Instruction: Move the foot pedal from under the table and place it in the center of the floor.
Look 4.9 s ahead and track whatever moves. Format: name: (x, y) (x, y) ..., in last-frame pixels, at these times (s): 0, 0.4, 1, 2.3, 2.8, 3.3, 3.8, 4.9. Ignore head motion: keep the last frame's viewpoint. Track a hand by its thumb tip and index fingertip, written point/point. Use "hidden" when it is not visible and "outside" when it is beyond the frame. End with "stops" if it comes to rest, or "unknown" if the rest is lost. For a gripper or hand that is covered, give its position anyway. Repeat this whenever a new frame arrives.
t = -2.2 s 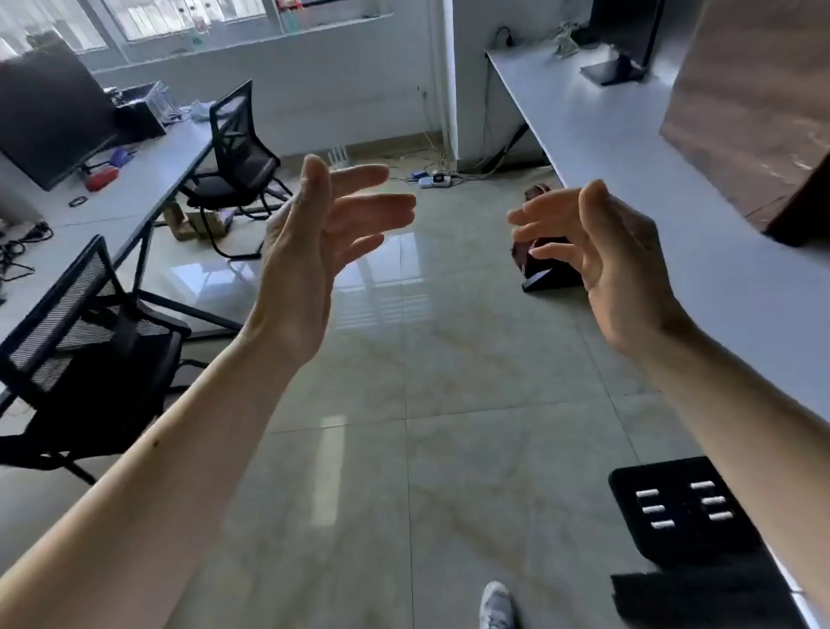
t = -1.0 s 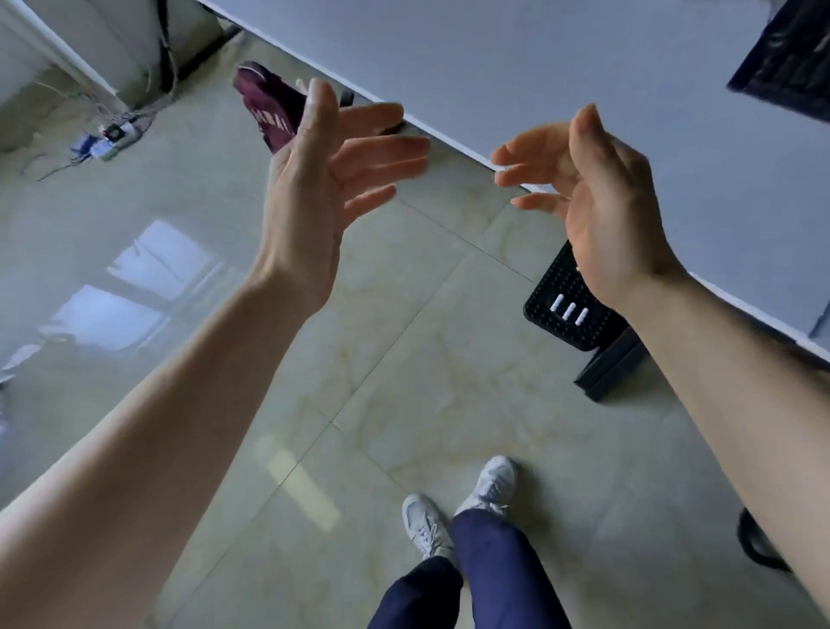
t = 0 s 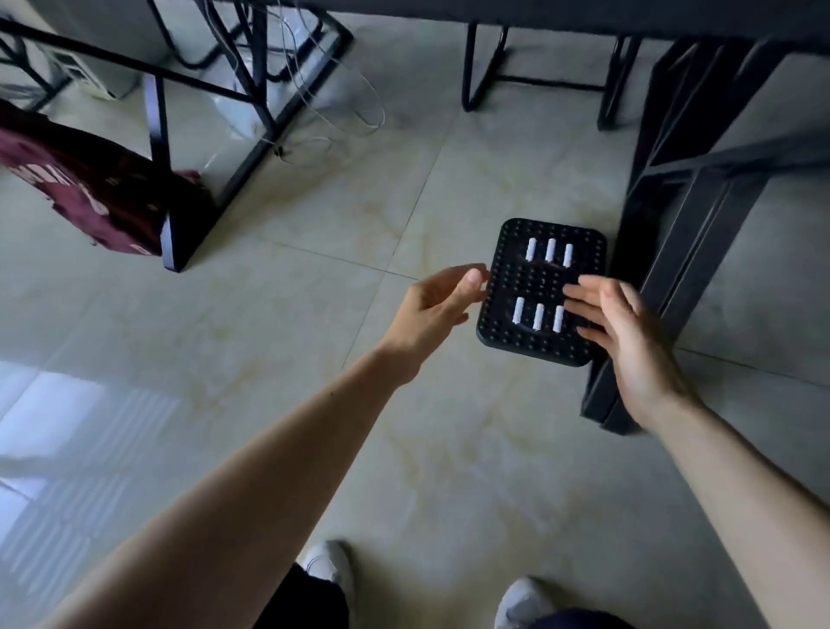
black foot pedal with white rollers: (543, 285) (543, 285) (542, 289) (421, 306) (317, 350) (248, 378) (192, 405) (73, 378)
left hand: (478, 273)/(494, 271) (482, 289)/(460, 271) (495, 279)/(481, 282) (384, 335)/(377, 336) (287, 393)/(283, 397) (226, 428)/(224, 434) (170, 456)/(174, 459) (38, 421)/(47, 429)
right hand: (605, 273)/(573, 273) (578, 297)/(574, 298) (589, 298)/(591, 316) (466, 307)/(469, 319) (361, 336)/(366, 343) (289, 353)/(297, 361) (232, 377)/(235, 381) (105, 352)/(121, 348)

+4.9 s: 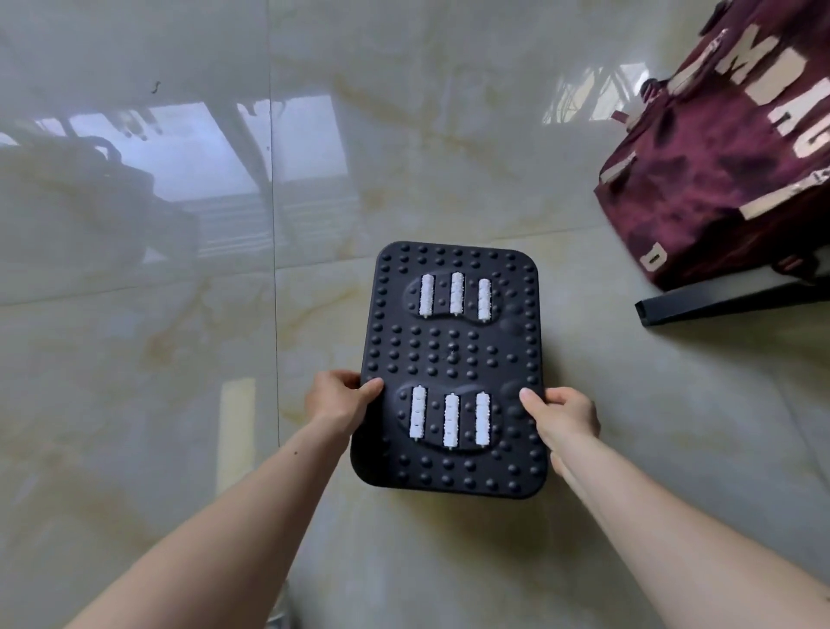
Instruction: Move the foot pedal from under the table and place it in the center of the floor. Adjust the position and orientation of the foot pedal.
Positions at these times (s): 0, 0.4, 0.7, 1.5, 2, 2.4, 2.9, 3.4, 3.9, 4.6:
black foot pedal with white rollers: (453, 358) (435, 266) (438, 214) (467, 101) (508, 68) (537, 47) (587, 21) (640, 5) (656, 3) outside
left hand: (381, 378)/(373, 384) (368, 269)/(363, 277) (376, 217)/(371, 226) (416, 92)/(407, 104) (462, 50)/(453, 60) (493, 25)/(484, 35) (552, 0)/(543, 10) outside outside outside
right hand: (521, 388)/(532, 393) (491, 299)/(500, 309) (490, 248)/(496, 258) (500, 135)/(505, 141) (531, 104)/(529, 118) (551, 82)/(548, 90) (599, 51)/(591, 67) (647, 35)/(637, 54) (660, 32)/(654, 53) (648, 28)/(638, 50)

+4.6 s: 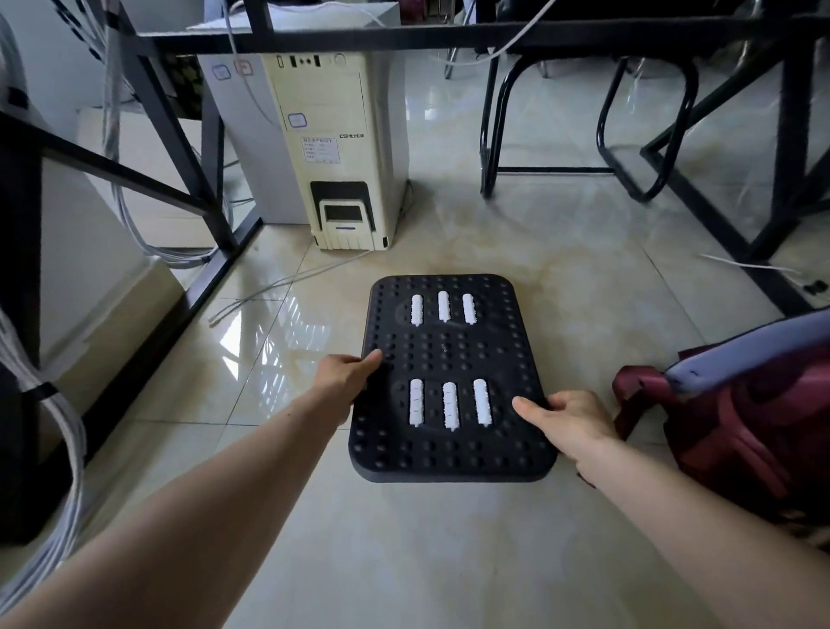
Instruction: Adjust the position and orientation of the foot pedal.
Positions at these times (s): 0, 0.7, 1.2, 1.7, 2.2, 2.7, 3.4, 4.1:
left hand: (385, 351)/(379, 374) (376, 367)/(367, 380) (390, 401)/(385, 413) (373, 351)/(361, 372) (378, 374)/(366, 384) (394, 386)/(381, 404) (338, 353)/(328, 366) (360, 380)/(343, 378)
right hand: (510, 398)/(525, 418) (521, 407)/(541, 423) (551, 364)/(561, 381) (511, 411)/(529, 436) (528, 402)/(536, 410) (540, 375)/(552, 400) (528, 410)/(543, 435) (561, 373)/(566, 380)

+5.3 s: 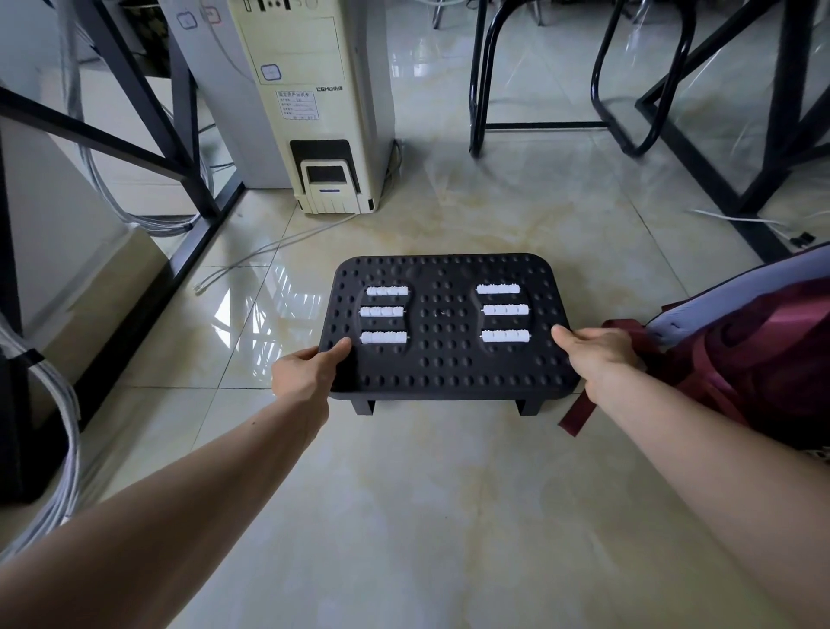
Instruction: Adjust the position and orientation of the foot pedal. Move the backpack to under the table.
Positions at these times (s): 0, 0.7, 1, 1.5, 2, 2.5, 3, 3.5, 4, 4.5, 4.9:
maroon MBAG backpack: (755, 357) (755, 357) (755, 357) (755, 357) (755, 357) outside outside outside hidden hidden hidden
left hand: (350, 340)/(340, 347) (353, 327)/(311, 328) (366, 307)/(325, 298) (512, 262)/(446, 239) (828, 230)/(709, 203) outside outside outside unknown
right hand: (553, 325)/(556, 343) (557, 321)/(567, 339) (556, 306)/(584, 307) (628, 268)/(660, 263) outside outside outside outside unknown

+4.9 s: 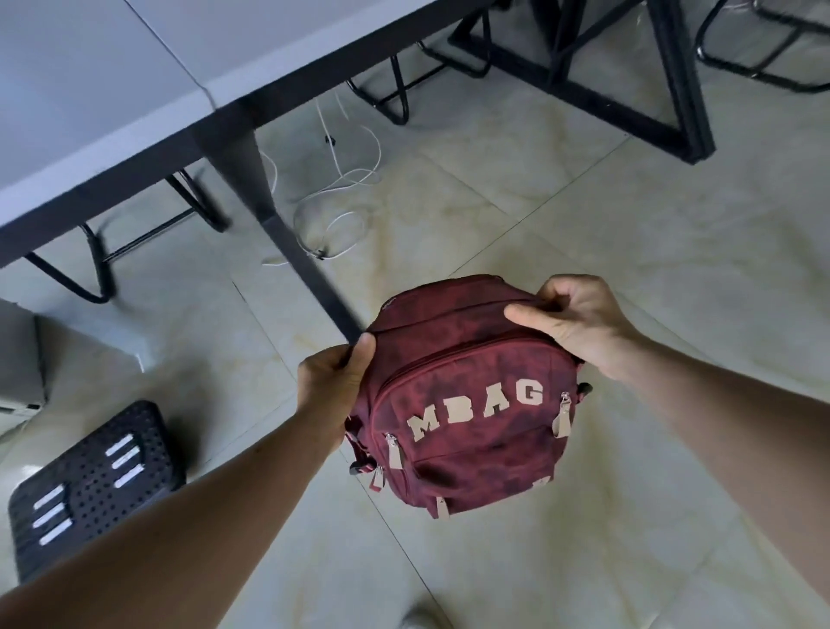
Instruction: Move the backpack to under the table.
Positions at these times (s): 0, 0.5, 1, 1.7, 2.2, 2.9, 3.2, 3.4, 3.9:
maroon MBAG backpack: (467, 396) (512, 332) (501, 280) (454, 244) (421, 228) (419, 236) (425, 239) (426, 239) (434, 235)
left hand: (375, 328)/(377, 360) (433, 261)/(436, 280) (425, 213)/(430, 231) (387, 193)/(381, 208) (364, 181)/(367, 196) (359, 199)/(351, 207) (371, 208)/(359, 222) (372, 217)/(366, 232) (382, 232)/(373, 247)
right hand: (504, 307)/(533, 315) (553, 221)/(582, 231) (524, 173)/(552, 175) (455, 151)/(479, 154) (421, 146)/(442, 148) (423, 168)/(429, 168) (431, 180)/(438, 168) (438, 188)/(444, 166) (461, 193)/(478, 163)

